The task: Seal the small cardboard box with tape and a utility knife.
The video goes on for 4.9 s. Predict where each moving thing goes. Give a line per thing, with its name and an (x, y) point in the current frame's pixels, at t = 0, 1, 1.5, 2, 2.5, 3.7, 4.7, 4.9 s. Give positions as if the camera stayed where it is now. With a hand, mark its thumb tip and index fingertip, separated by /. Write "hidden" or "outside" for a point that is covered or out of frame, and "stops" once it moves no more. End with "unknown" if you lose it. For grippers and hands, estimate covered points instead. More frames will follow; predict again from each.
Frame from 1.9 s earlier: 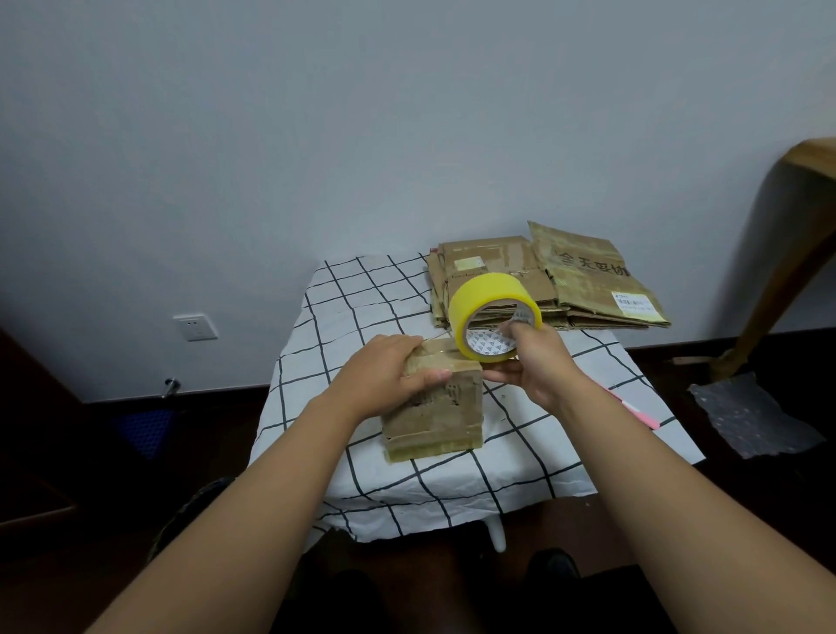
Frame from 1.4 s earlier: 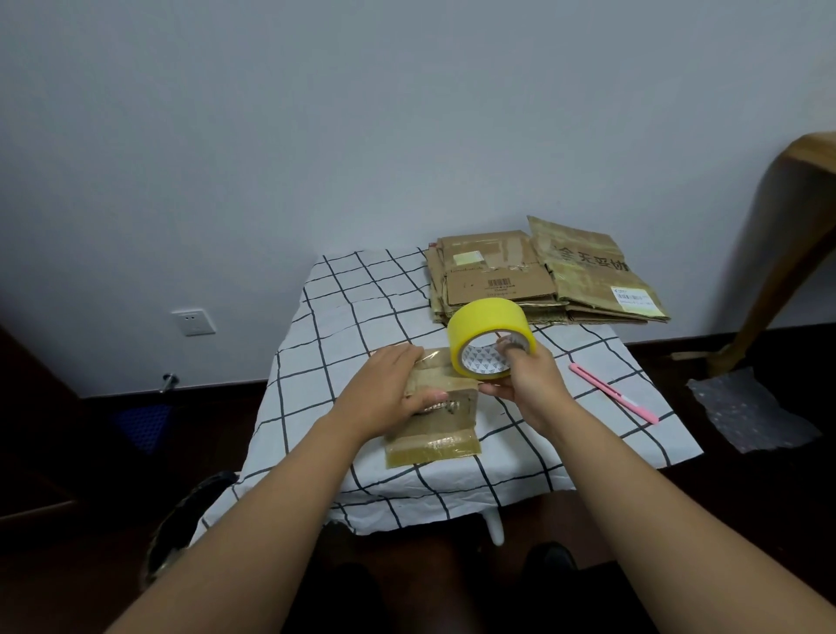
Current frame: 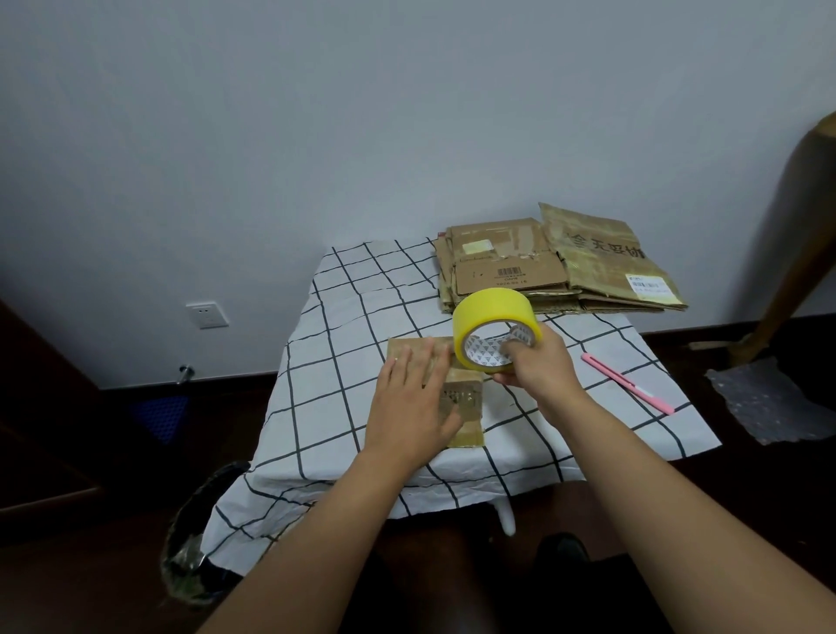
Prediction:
yellow tape roll: (496, 331) (523, 355) (529, 374) (521, 386) (520, 387) (545, 406) stops
pink utility knife: (627, 383) (627, 383) (627, 383) (627, 383) (627, 383) (624, 379) (530, 321) (519, 318)
left hand: (455, 406)/(439, 346) (484, 376)/(467, 331) (470, 380)/(476, 345) (480, 365)/(480, 346) (476, 361)/(474, 340) (510, 373)/(471, 342) stops
right hand: (506, 342)/(503, 333) (542, 366)/(542, 358) (552, 385)/(555, 359) (546, 395)/(544, 366) (548, 396)/(545, 368) (619, 379)/(616, 371) (530, 332)/(521, 308) (517, 318)/(513, 308)

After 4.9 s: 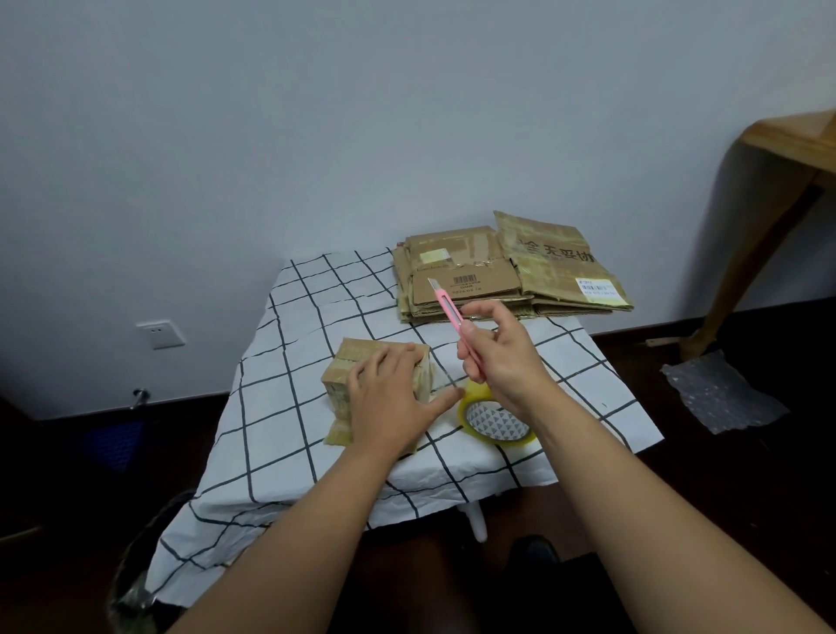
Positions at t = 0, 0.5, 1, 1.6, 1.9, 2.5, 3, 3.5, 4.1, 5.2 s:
pink utility knife: (458, 327) (463, 330) (490, 316) (478, 330) (476, 334) (485, 333) (455, 341) (458, 344) (470, 345) (474, 343)
left hand: (461, 385)/(423, 350) (446, 376)/(425, 351) (423, 377)/(420, 348) (430, 381)/(421, 351) (430, 383)/(421, 352) (430, 383)/(422, 351) (431, 383)/(423, 352) (425, 367)/(423, 350) (421, 374)/(423, 353) (396, 387)/(400, 358)
right hand: (463, 326)/(458, 316) (467, 328)/(445, 312) (475, 313)/(470, 328) (461, 332)/(459, 343) (456, 337)/(457, 345) (468, 337)/(467, 347) (446, 362)/(448, 350) (452, 369)/(451, 353) (464, 364)/(465, 351) (465, 363)/(468, 351)

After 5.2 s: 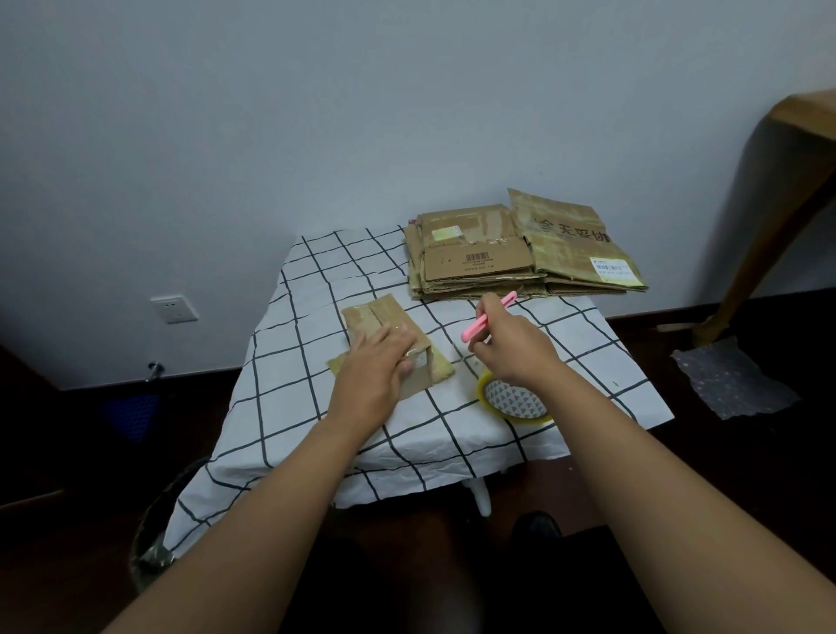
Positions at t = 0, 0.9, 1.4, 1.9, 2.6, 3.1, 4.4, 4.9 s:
yellow tape roll: (516, 392) (516, 392) (516, 392) (509, 376) (458, 323) (484, 321) (465, 336) (460, 342)
pink utility knife: (489, 316) (485, 321) (479, 322) (524, 326) (465, 266) (470, 272) (451, 287) (447, 297)
left hand: (409, 360)/(413, 331) (447, 357)/(441, 335) (463, 364)/(459, 371) (449, 352)/(444, 376) (393, 337)/(393, 357) (383, 337)/(390, 353) (373, 350)/(382, 363) (371, 352)/(376, 372)
right hand: (478, 338)/(482, 325) (474, 350)/(474, 331) (471, 349)/(470, 332) (482, 345)/(514, 336) (432, 303)/(454, 277) (447, 313)/(462, 282) (422, 324)/(444, 294) (417, 330)/(442, 302)

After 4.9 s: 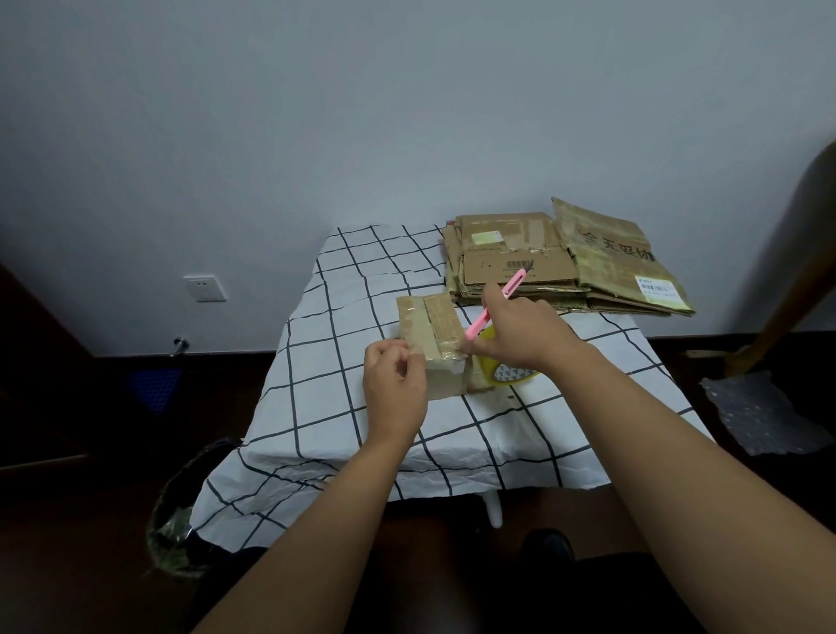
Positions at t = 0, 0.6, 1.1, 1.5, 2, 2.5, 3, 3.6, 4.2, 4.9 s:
yellow tape roll: (508, 353) (507, 355) (507, 357) (505, 360) (505, 359) (507, 374) (506, 376) (508, 373) (504, 376) (526, 376)
pink utility knife: (495, 305) (493, 305) (493, 306) (492, 307) (498, 305) (501, 318) (500, 322) (509, 316) (554, 347) (537, 329)
left hand: (412, 353)/(416, 374) (407, 350)/(421, 380) (408, 358)/(422, 382) (410, 354)/(413, 341) (414, 381)/(436, 344) (419, 393)/(416, 343) (445, 404)/(398, 348) (470, 392)/(467, 337) (448, 377)/(465, 345) (440, 377)/(478, 347)
right hand: (461, 335)/(489, 309) (456, 337)/(484, 311) (457, 340)/(485, 313) (457, 343)/(483, 313) (458, 340)/(487, 314) (456, 355)/(487, 329) (457, 358)/(490, 334) (471, 340)/(496, 324) (521, 377)/(540, 354) (547, 358)/(534, 339)

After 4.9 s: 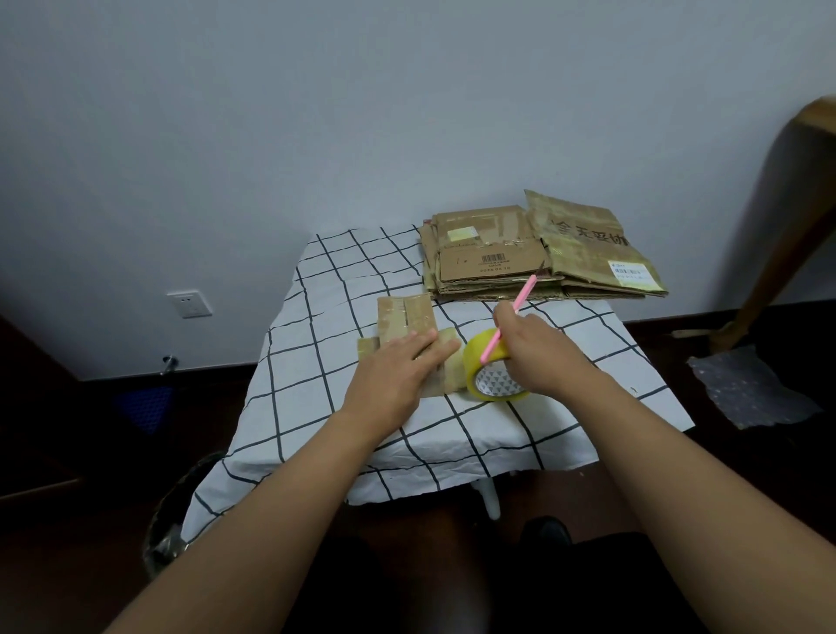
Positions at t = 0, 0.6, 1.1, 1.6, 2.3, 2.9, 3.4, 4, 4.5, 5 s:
yellow tape roll: (499, 366) (498, 369) (498, 369) (498, 369) (498, 369) (498, 373) (522, 377) (518, 358) (526, 378) (528, 380)
pink utility knife: (508, 319) (528, 284) (507, 282) (503, 295) (470, 324) (491, 341) (507, 340) (526, 334) (532, 400) (468, 334)
left hand: (416, 374)/(452, 341) (417, 384)/(445, 353) (419, 372)/(434, 327) (419, 375)/(437, 332) (422, 376)/(438, 336) (419, 385)/(442, 346) (422, 383)/(445, 342) (424, 382)/(443, 341) (423, 379)/(445, 336) (429, 382)/(431, 339)
right hand: (520, 347)/(505, 329) (500, 294)/(508, 292) (481, 287)/(475, 300) (489, 297)/(478, 315) (462, 322)/(465, 316) (465, 349)/(485, 331) (482, 337)/(502, 330) (508, 337)/(516, 329) (515, 413)/(522, 404) (447, 340)/(462, 332)

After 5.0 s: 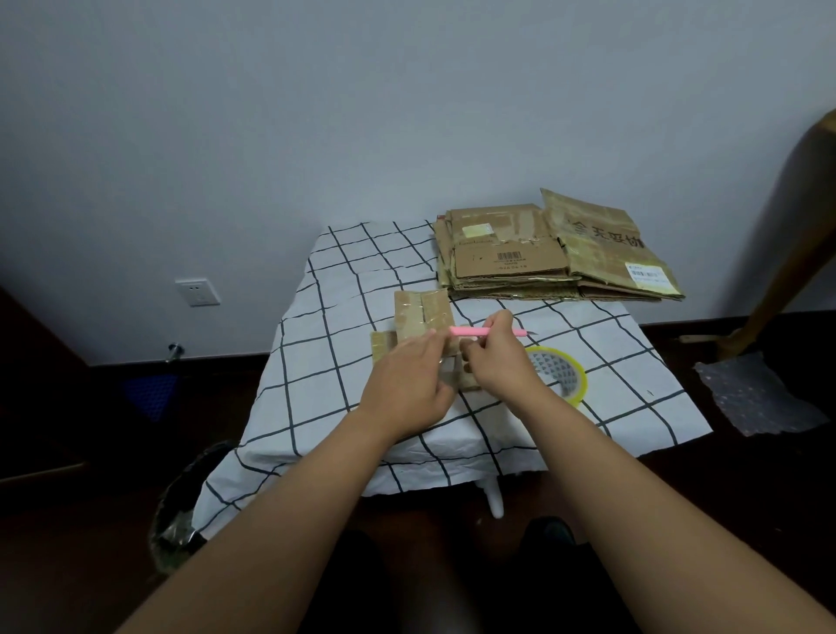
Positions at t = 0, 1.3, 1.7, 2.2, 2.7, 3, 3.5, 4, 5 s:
pink utility knife: (487, 332) (472, 352) (475, 351) (476, 350) (474, 352) (467, 357) (463, 362) (475, 356) (472, 354)
left hand: (447, 379)/(450, 336) (391, 355)/(411, 338) (392, 364)/(410, 341) (405, 353)/(413, 343) (410, 367)/(410, 348) (420, 360)/(411, 347) (421, 359)/(409, 349) (408, 360)/(411, 348) (399, 361)/(410, 345)
right hand: (465, 338)/(481, 330) (458, 362)/(465, 351) (465, 375)/(471, 351) (468, 358)/(471, 351) (452, 366)/(469, 352) (435, 366)/(454, 349) (444, 363)/(448, 341) (467, 371)/(468, 355) (448, 367)/(454, 350)

